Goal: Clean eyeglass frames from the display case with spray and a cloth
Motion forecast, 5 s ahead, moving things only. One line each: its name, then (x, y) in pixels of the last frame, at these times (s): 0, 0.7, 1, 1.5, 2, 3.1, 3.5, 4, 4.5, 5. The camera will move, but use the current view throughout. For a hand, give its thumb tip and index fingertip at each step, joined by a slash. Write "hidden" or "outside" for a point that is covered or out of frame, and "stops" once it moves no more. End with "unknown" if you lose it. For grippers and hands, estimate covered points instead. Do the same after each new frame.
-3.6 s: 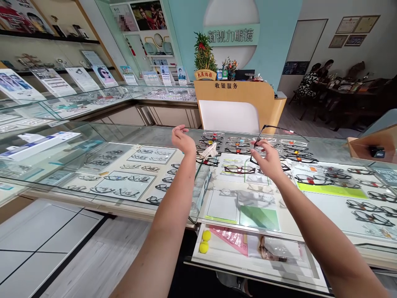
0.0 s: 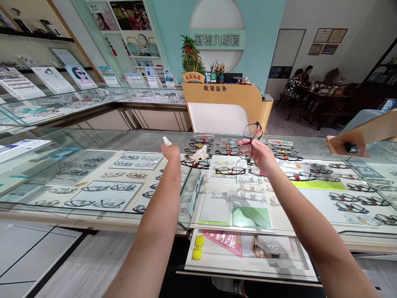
black-framed eyeglasses: (250, 141) (250, 141) (249, 141) (249, 141) (250, 141) (235, 134) (237, 134) (244, 142) stops
beige cleaning cloth: (199, 154) (199, 154) (203, 152) (224, 150) (237, 157) (234, 153) (236, 153) (240, 159) stops
left hand: (176, 140)/(173, 139) (191, 138)/(189, 134) (203, 148)/(199, 149) (223, 134)/(221, 138) (236, 140)/(233, 149) (239, 143)/(235, 147) (240, 144)/(234, 147) (246, 153)/(241, 153) (246, 150)/(242, 147) (242, 145)/(243, 149)
right hand: (251, 142)/(243, 142) (250, 142)/(243, 145) (249, 142)/(243, 146) (250, 142)/(243, 144) (250, 141)/(243, 144) (237, 151)/(244, 146) (247, 150)/(249, 154) (247, 143)/(242, 147) (245, 144)/(237, 145) (247, 143)/(240, 148)

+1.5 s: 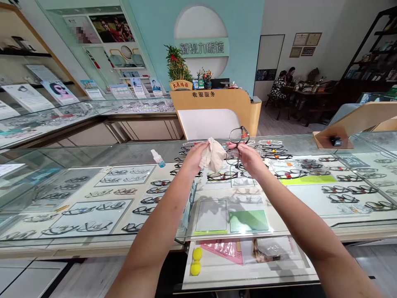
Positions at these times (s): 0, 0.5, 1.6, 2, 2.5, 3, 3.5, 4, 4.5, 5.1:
black-framed eyeglasses: (236, 145) (238, 144) (222, 140) (224, 138) (232, 146) (232, 147) (232, 147) (232, 147) (235, 144) (236, 144)
beige cleaning cloth: (213, 156) (226, 162) (223, 158) (225, 158) (229, 164) stops
left hand: (211, 140)/(210, 144) (223, 145)/(222, 154) (227, 148)/(224, 152) (227, 149)/(223, 152) (235, 157)/(231, 157) (234, 154)/(231, 151) (229, 149)/(232, 153) (233, 153)/(230, 151) (237, 160)/(234, 152) (235, 161)/(236, 152)
right hand: (237, 146)/(231, 149) (237, 145)/(231, 149) (226, 156)/(232, 151) (236, 153)/(238, 158) (234, 147)/(231, 151) (232, 148)/(226, 150) (234, 148)/(229, 153) (232, 148)/(227, 152) (237, 145)/(230, 147) (238, 142)/(229, 146)

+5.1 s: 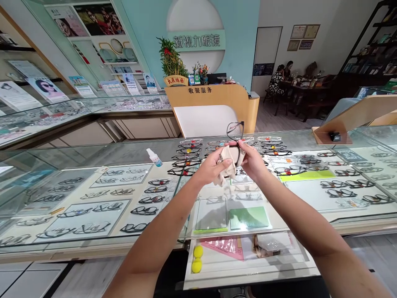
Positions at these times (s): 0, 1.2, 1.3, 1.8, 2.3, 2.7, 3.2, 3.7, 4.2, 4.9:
black-framed eyeglasses: (235, 142) (225, 155) (224, 155) (223, 157) (225, 161) (226, 159) (225, 161) (224, 164) (227, 145) (217, 155)
beige cleaning cloth: (230, 162) (215, 155) (215, 155) (214, 157) (217, 159) (218, 157) (215, 160) (216, 160) (214, 156) (211, 151)
left hand: (235, 159)/(235, 150) (213, 139)/(217, 147) (216, 142)/(218, 148) (214, 140)/(216, 151) (219, 143)/(218, 152) (227, 156)/(225, 149) (218, 144)/(222, 152) (217, 142)/(220, 153) unknown
right hand: (237, 139)/(228, 144) (226, 154)/(223, 160) (228, 154)/(224, 161) (223, 157)/(221, 165) (222, 162)/(222, 170) (228, 157)/(225, 164) (225, 159)/(222, 167) (223, 162)/(220, 169) (236, 148)/(233, 157) (215, 171)/(219, 172)

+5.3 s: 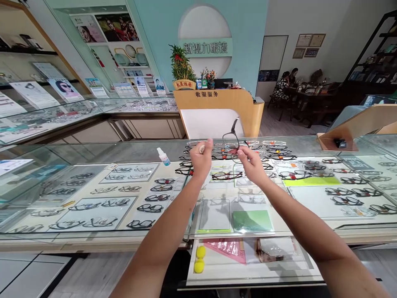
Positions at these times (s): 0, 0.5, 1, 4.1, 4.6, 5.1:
black-framed eyeglasses: (234, 144) (233, 151) (234, 148) (243, 77) (246, 80) (241, 77)
beige cleaning cloth: (202, 149) (219, 155) (212, 153) (193, 107) (197, 107) (190, 107)
left hand: (211, 137)/(206, 154) (238, 161)/(225, 139) (232, 154)/(215, 137) (232, 111)/(186, 50) (234, 105)/(197, 62) (229, 103)/(187, 55)
right hand: (237, 150)/(232, 157) (240, 151)/(238, 160) (265, 141)/(261, 149) unknown

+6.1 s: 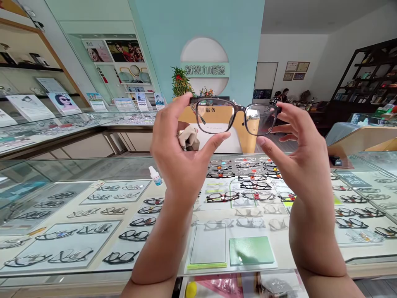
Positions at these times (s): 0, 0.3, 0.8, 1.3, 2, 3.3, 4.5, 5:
beige cleaning cloth: (189, 138) (193, 141) (195, 138) (194, 137) (198, 140) (200, 138) stops
left hand: (231, 141)/(199, 92) (234, 137)/(198, 97) (234, 137)/(197, 99) (228, 135)/(196, 100) (236, 136)/(206, 110) (231, 134)/(204, 107) (231, 133)/(201, 104) (231, 135)/(203, 104)
right hand: (260, 140)/(274, 105) (259, 141)/(271, 105) (269, 141)/(279, 102) (283, 140)/(289, 102) (281, 128)/(274, 115) (283, 124)/(278, 107) (281, 119)/(277, 109) (278, 116)/(274, 113)

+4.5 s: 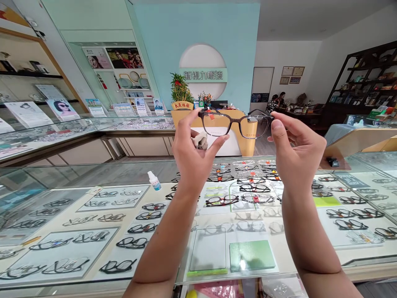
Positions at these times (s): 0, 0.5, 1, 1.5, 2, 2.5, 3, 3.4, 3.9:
black-framed eyeglasses: (236, 123) (236, 125) (236, 126) (237, 125) (236, 126) (234, 127) (231, 117) (221, 123) (224, 132)
beige cleaning cloth: (200, 142) (199, 142) (199, 142) (199, 140) (197, 141) (196, 142) (210, 156) (214, 161) (219, 163)
left hand: (228, 137)/(199, 110) (228, 139)/(201, 110) (230, 139)/(203, 111) (231, 141)/(201, 107) (231, 140)/(199, 109) (230, 137)/(197, 113) (205, 116)/(214, 123) (213, 121)/(231, 132) (223, 126)/(227, 145)
right hand: (275, 123)/(271, 114) (272, 121)/(269, 117) (271, 120)/(268, 121) (273, 119)/(268, 120) (271, 121)/(268, 120) (268, 122)/(266, 127) (269, 120)/(260, 134) (231, 146)/(230, 140) (230, 146)/(227, 146)

